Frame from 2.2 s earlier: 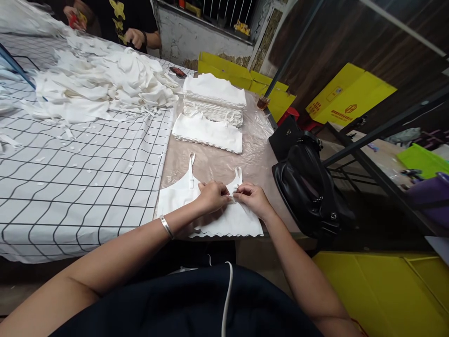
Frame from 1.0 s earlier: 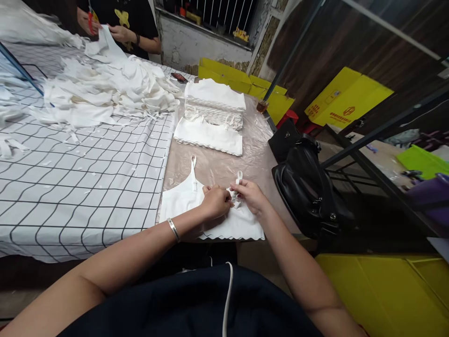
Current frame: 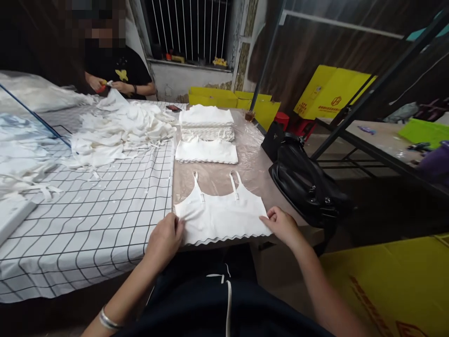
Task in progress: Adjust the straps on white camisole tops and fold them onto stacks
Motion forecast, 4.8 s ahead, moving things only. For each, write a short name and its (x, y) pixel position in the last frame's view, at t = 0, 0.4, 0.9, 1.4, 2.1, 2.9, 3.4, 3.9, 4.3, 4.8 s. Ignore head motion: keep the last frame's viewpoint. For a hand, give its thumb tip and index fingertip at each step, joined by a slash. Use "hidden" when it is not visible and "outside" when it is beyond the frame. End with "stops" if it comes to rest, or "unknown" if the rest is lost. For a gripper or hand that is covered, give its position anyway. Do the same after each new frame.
white camisole top: (221, 217) (208, 215) (197, 218) (190, 221) (208, 112) (204, 148) (213, 149) stops
white camisole top: hidden hidden hidden hidden hidden hidden (141, 113) (160, 124) (214, 186) (219, 180)
left hand: (184, 220)/(180, 225) (179, 197)/(171, 191) (162, 224)/(159, 219) (157, 220)/(157, 216) (178, 111)/(180, 104) (181, 148)/(181, 149) (130, 92)/(133, 97) (139, 44)/(136, 49) (199, 142)/(197, 142) (222, 151)/(218, 150)
right hand: (263, 215)/(270, 218) (267, 185)/(275, 188) (234, 231)/(244, 236) (235, 232)/(241, 234) (241, 123)/(244, 116) (224, 157)/(225, 151) (230, 161)/(230, 148) (207, 152)/(210, 146) (224, 170)/(231, 174) (238, 150)/(233, 151)

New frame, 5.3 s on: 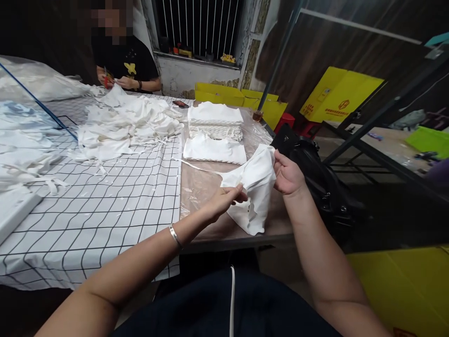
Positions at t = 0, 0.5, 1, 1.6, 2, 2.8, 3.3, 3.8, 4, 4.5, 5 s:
white camisole top: (253, 187) (240, 173) (259, 167) (238, 180) (236, 206) (247, 206) (255, 172) (257, 141) (257, 87) (228, 203) (222, 209)
left hand: (243, 183)/(243, 198) (262, 135)/(256, 142) (248, 185)/(245, 176) (194, 168)/(190, 165) (204, 210)/(199, 201) (196, 166)/(190, 166) (245, 187)/(252, 177) (210, 136)/(210, 129) (199, 52)/(202, 54) (188, 215)/(192, 216) (177, 224)/(180, 219)
right hand: (272, 149)/(260, 155) (273, 137)/(277, 139) (261, 124)/(272, 121) (281, 155)/(288, 156) (266, 202)/(273, 196) (202, 202)/(203, 203) (286, 134)/(288, 126) (320, 100)/(321, 92) (322, 76)/(321, 73) (273, 212)/(270, 210) (250, 229)/(253, 212)

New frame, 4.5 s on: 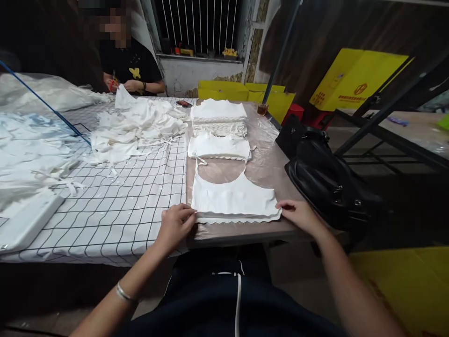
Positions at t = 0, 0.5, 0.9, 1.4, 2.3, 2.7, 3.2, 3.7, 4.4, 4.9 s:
white camisole top: (234, 199) (228, 205) (226, 205) (227, 203) (231, 215) (232, 214) (228, 216) (222, 219) (224, 212) (224, 217)
left hand: (195, 212)/(198, 213) (185, 221)/(187, 216) (187, 216)/(182, 209) (195, 197)/(197, 193) (199, 212)/(198, 211) (190, 185)/(185, 188) unknown
right hand: (281, 207)/(277, 205) (257, 225)/(259, 207) (265, 200)/(263, 197) (262, 209)/(270, 210) (247, 221)/(245, 207) (243, 227)/(238, 210) (241, 218)/(240, 210) (214, 173)/(201, 181) (214, 212)/(219, 218) (199, 197)/(204, 202)

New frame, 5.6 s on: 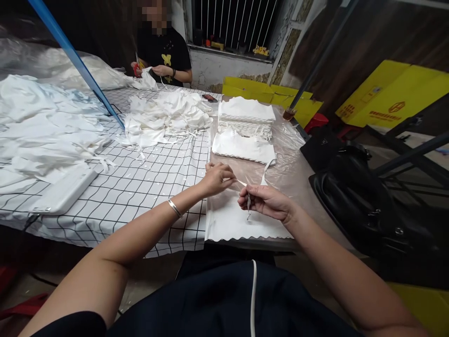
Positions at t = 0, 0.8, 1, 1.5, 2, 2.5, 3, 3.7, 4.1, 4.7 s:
left hand: (235, 180)/(234, 183) (224, 165)/(224, 169) (226, 179)/(227, 180) (236, 204)/(233, 204) (237, 203)/(234, 206) (235, 203)/(234, 206) (234, 203)/(232, 206) (231, 204)/(231, 204) (232, 247)/(237, 225) (211, 204)/(209, 200)
right hand: (244, 188)/(242, 196) (244, 203)/(240, 201) (245, 193)/(245, 194) (245, 191)/(247, 187) (235, 197)/(237, 191) (233, 200)/(237, 196) (234, 199)/(239, 195) (236, 201)/(238, 198) (229, 166)/(233, 162) (251, 171)/(251, 172)

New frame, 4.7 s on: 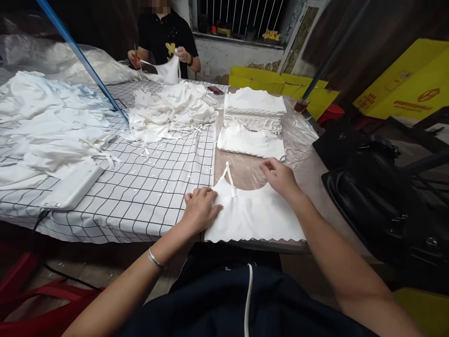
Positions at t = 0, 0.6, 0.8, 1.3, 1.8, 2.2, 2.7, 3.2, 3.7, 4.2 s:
white camisole top: (253, 213) (249, 217) (251, 215) (258, 218) (260, 216) (261, 227) (256, 224) (254, 225) (253, 226) (249, 220)
left hand: (215, 203)/(214, 198) (284, 262)/(288, 233) (282, 264)/(287, 233) (295, 244)/(293, 230) (296, 197)/(313, 202) (286, 175)/(297, 179) (270, 211)/(265, 205) (273, 210)/(269, 210) (273, 209)/(269, 213) (273, 223)/(276, 210)
right hand: (258, 169)/(258, 170) (265, 173)/(275, 179) (268, 158)/(274, 163) (309, 123)/(305, 129) (313, 232)/(294, 223) (286, 234)/(279, 232) (303, 190)/(301, 189) (288, 199)/(291, 194) (279, 206)/(280, 204) (273, 193)/(276, 194)

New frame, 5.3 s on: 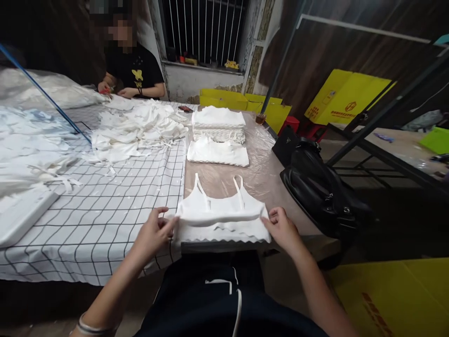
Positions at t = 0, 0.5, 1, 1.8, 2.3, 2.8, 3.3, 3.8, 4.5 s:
white camisole top: (223, 217) (223, 162) (219, 144) (216, 149) (221, 153) stops
white camisole top: hidden hidden hidden hidden (156, 124) (136, 104) (213, 180) (231, 206) (220, 203)
left hand: (179, 217)/(173, 212) (182, 154)/(186, 147) (195, 149)/(196, 145) (198, 142)/(196, 142) (168, 119)/(163, 116) (115, 19)/(119, 33) (182, 90)/(193, 101) (226, 204)/(227, 197) (198, 184)/(199, 179)
right hand: (262, 220)/(268, 218) (264, 151)/(271, 150) (243, 148)/(248, 146) (236, 160)/(235, 159) (239, 164)/(237, 161) (245, 184)/(244, 179) (222, 180)/(219, 187) (236, 207)/(241, 204) (247, 185)/(251, 177)

